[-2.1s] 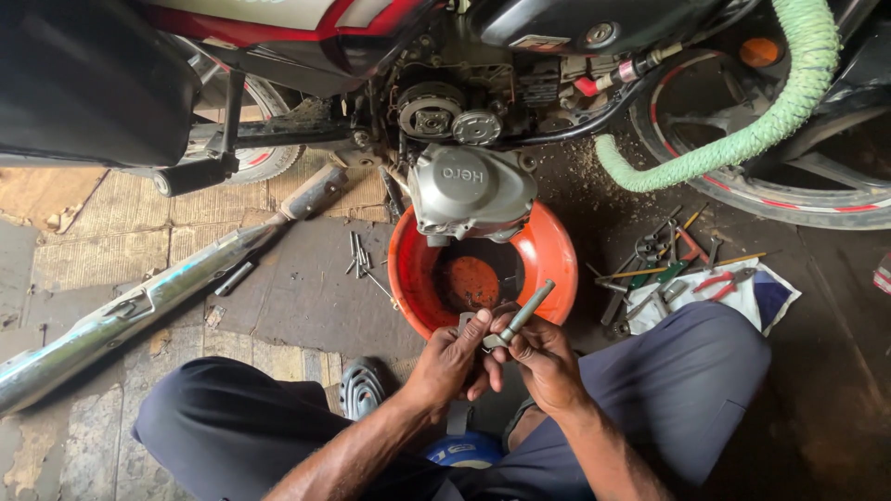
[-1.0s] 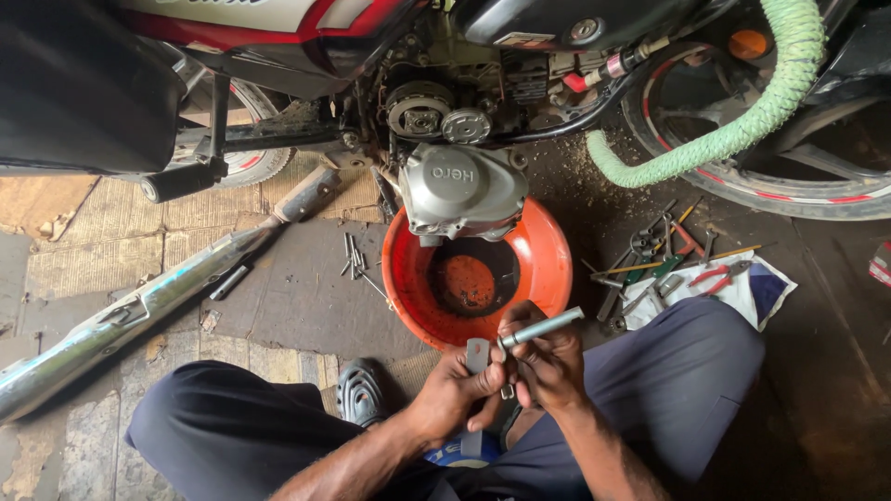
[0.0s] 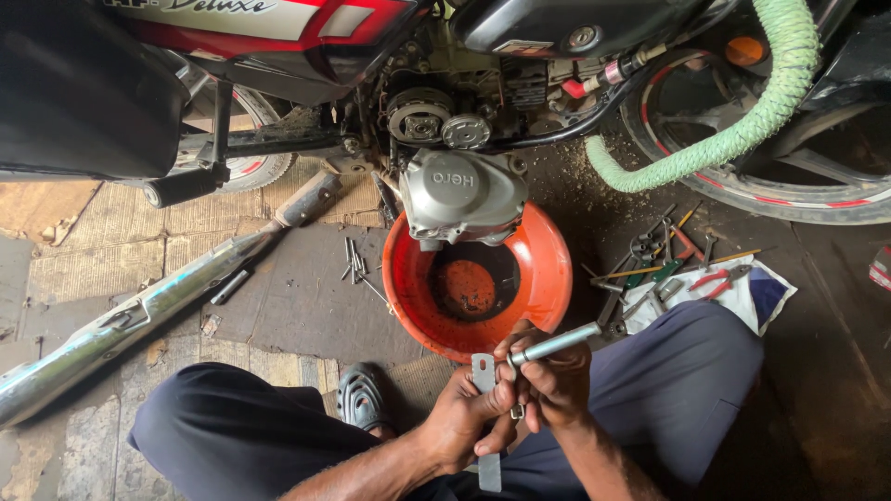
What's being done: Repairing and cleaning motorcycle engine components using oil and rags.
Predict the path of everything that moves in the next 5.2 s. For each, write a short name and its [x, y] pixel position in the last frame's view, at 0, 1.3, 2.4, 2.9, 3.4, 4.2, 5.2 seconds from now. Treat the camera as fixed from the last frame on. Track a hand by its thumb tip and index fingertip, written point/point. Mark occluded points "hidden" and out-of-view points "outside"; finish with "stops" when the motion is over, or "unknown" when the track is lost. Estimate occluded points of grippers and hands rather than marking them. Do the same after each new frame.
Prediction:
silver metal shaft with lever arm: [548, 347] [550, 329] [561, 309] [557, 308] [549, 311] [540, 308] [539, 308]
flat steel scraper blade: [487, 420] [501, 396] [495, 363] [499, 364] [501, 356] stops
left hand: [505, 379]/[521, 401] [521, 400]/[517, 377] [461, 385]/[471, 351] [483, 379]/[502, 333] [499, 373]/[502, 329] [490, 370]/[505, 331] [494, 364]/[507, 333]
right hand: [527, 362]/[518, 349] [544, 357]/[523, 352] [555, 335]/[539, 337] [555, 343]/[536, 342] [548, 347]/[528, 346] [544, 343]/[520, 339] [526, 343]/[512, 329]

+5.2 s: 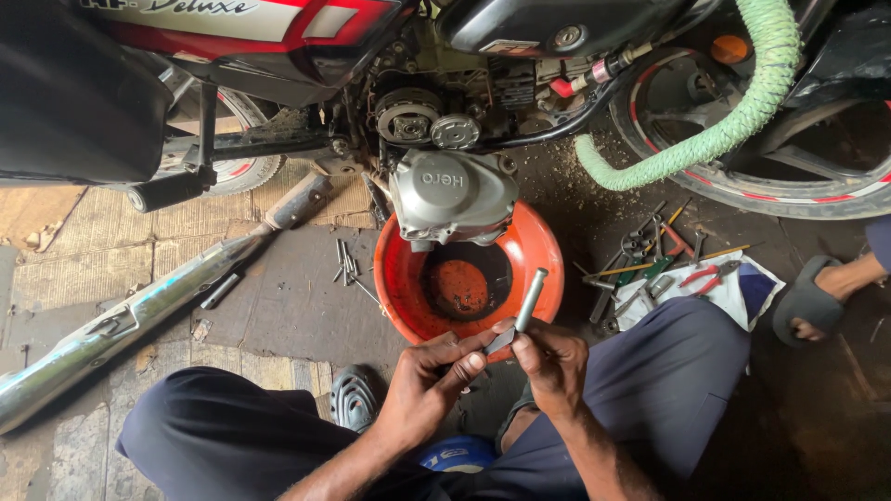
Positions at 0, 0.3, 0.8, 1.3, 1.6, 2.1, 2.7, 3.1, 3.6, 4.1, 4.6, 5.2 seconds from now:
silver metal shaft with lever arm: [529, 303] [528, 300] [505, 314] [503, 310] [500, 309] [498, 309] [493, 312] [485, 312] [473, 346] [466, 344] [422, 333] [360, 319]
flat steel scraper blade: [490, 347] [489, 346] [482, 349] [482, 349] [484, 352] [485, 353] [423, 360] [402, 354] hidden hidden hidden hidden
left hand: [485, 360]/[497, 329] [485, 357]/[484, 319] [492, 361]/[499, 327] [493, 362]/[495, 323] [493, 364]/[492, 324] [490, 365]/[488, 323] [474, 373]/[486, 328] [463, 379]/[492, 334] [454, 340]/[456, 294] [467, 324]/[469, 290] [396, 287]/[396, 241] [310, 306]/[330, 263]
right hand: [517, 338]/[503, 326] [522, 334]/[507, 325] [504, 348]/[499, 356] [503, 345]/[500, 357] [506, 346]/[497, 363] [506, 347]/[500, 368] [499, 352]/[489, 368] [498, 361]/[490, 372] [484, 378]/[475, 375] [475, 380]/[477, 382] [438, 314]/[434, 323] [394, 316]/[380, 324]

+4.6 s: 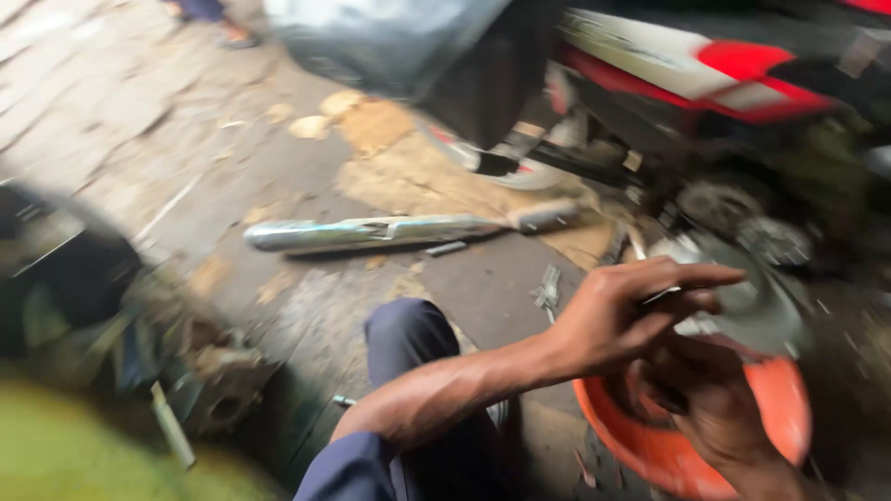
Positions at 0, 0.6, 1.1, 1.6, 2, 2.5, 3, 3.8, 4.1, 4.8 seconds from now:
silver metal shaft with lever arm: [638, 366] [599, 317] [614, 312] [683, 316] [734, 308] [824, 288] [815, 285] [782, 282] [779, 282] [775, 278]
flat steel scraper blade: hidden hidden hidden hidden hidden [621, 338] [655, 331] [734, 315] [733, 313] [722, 305]
left hand: [675, 312]/[717, 275] [600, 281]/[628, 258] [629, 276]/[642, 273] [720, 275]/[736, 273] [708, 265]/[697, 246] [634, 275]/[650, 270] [661, 302]/[661, 284] [721, 340]/[743, 315] [722, 340]/[738, 311] [724, 336]/[743, 304]
right hand: [657, 360]/[645, 365] [613, 334]/[591, 332] [621, 338]/[597, 333] [681, 347]/[659, 346] [723, 337]/[700, 327] [806, 321]/[778, 314] [812, 319]/[773, 309] [776, 327]/[740, 323] [767, 331]/[736, 322] [767, 327]/[732, 314]

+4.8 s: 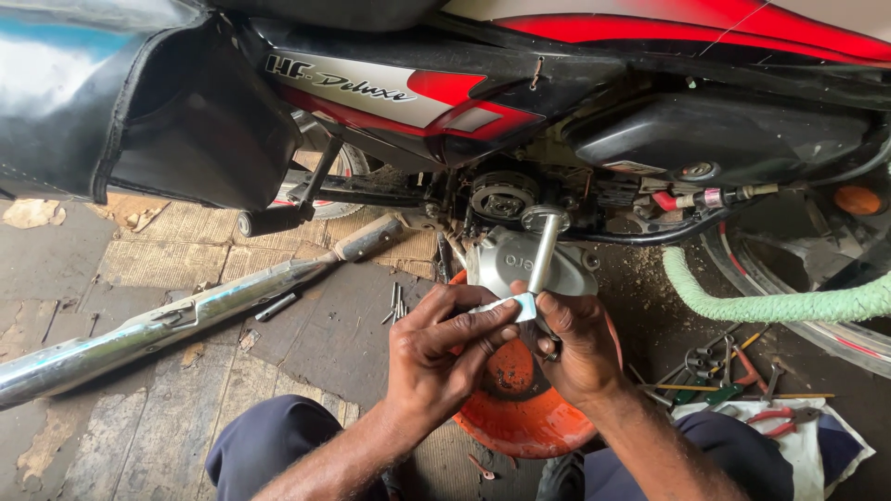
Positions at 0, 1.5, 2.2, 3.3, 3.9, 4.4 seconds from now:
silver metal shaft with lever arm: [543, 257] [524, 261] [518, 271] [508, 273] [503, 280] [515, 280]
flat steel scraper blade: [501, 309] [492, 323] [501, 323] [500, 330] [472, 324] [480, 327]
left hand: [513, 335]/[515, 304] [511, 336]/[509, 304] [511, 341]/[515, 296] [520, 352]/[517, 303] [516, 322]/[513, 313] [505, 310]/[515, 307]
right hand: [549, 303]/[525, 298] [532, 309]/[517, 303] [528, 315]/[533, 321] [540, 301]/[539, 326] [535, 309]/[513, 318] [541, 313]/[519, 328]

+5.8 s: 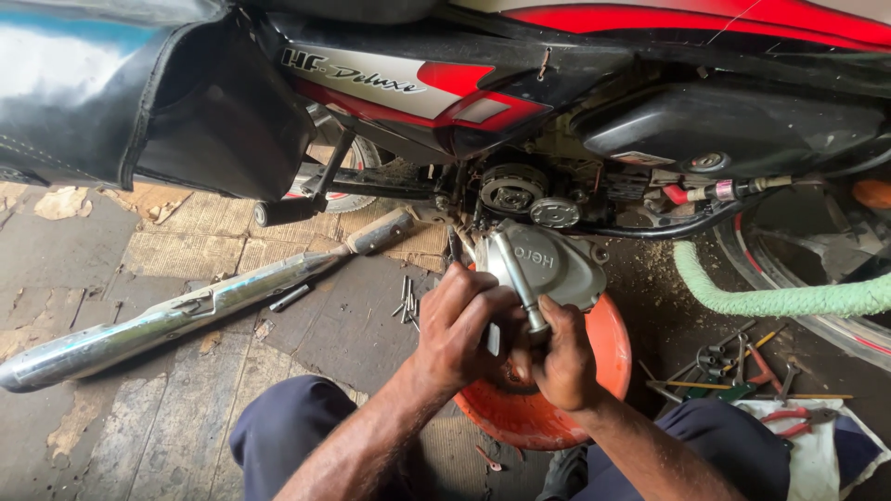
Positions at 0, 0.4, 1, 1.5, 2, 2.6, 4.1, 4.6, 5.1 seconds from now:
silver metal shaft with lever arm: [519, 283] [517, 306] [521, 320] [517, 307] [541, 310] [551, 332] [527, 303] [540, 291] [539, 289]
flat steel scraper blade: [491, 338] [490, 343] [423, 292] [437, 314] [502, 335] [466, 394] hidden [444, 414] [444, 414]
left hand: [519, 315]/[510, 288] [503, 314]/[496, 284] [503, 321]/[516, 284] [499, 319]/[519, 283] [518, 339]/[528, 292] [523, 342]/[539, 373] [447, 336]/[435, 332] unknown
right hand: [556, 302]/[516, 320] [547, 304]/[512, 338] [541, 303]/[514, 339] [552, 304]/[544, 343] [552, 283]/[560, 304] [579, 285]/[574, 313] [536, 304]/[511, 305] [551, 294]/[528, 286] [549, 293]/[523, 283]

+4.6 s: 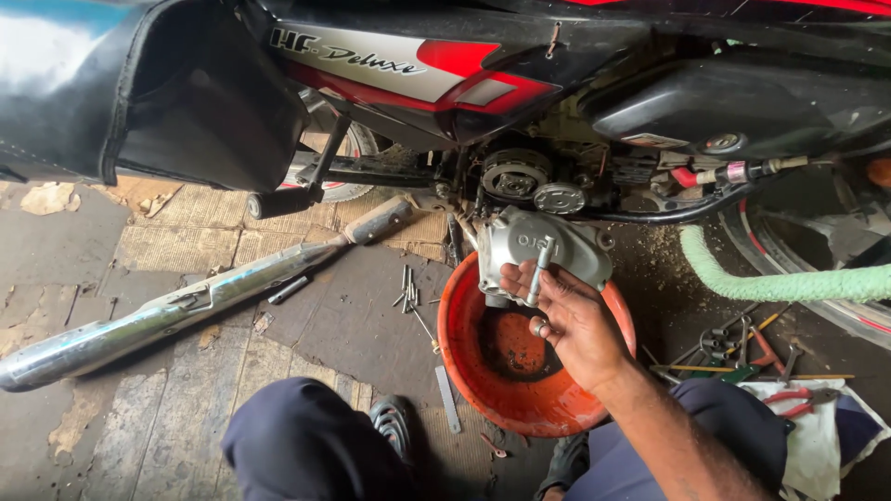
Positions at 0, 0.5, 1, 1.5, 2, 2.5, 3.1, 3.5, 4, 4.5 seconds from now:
silver metal shaft with lever arm: [539, 274] [537, 272] [546, 267] [519, 334] [510, 324] [502, 316] [490, 312] [481, 310] hidden hidden
dirty grey rag: hidden hidden [465, 251] [485, 256] [515, 314] [448, 260] [408, 323] [433, 256] [436, 272] [419, 317]
right hand: [549, 277]/[526, 269] [548, 276]/[521, 266] [544, 281]/[529, 270] [515, 299]/[492, 292] [508, 316]/[493, 298] [501, 277]/[483, 284] [489, 261]/[464, 253] [469, 287]/[474, 310] [448, 303]/[441, 320] [476, 272]/[463, 260]

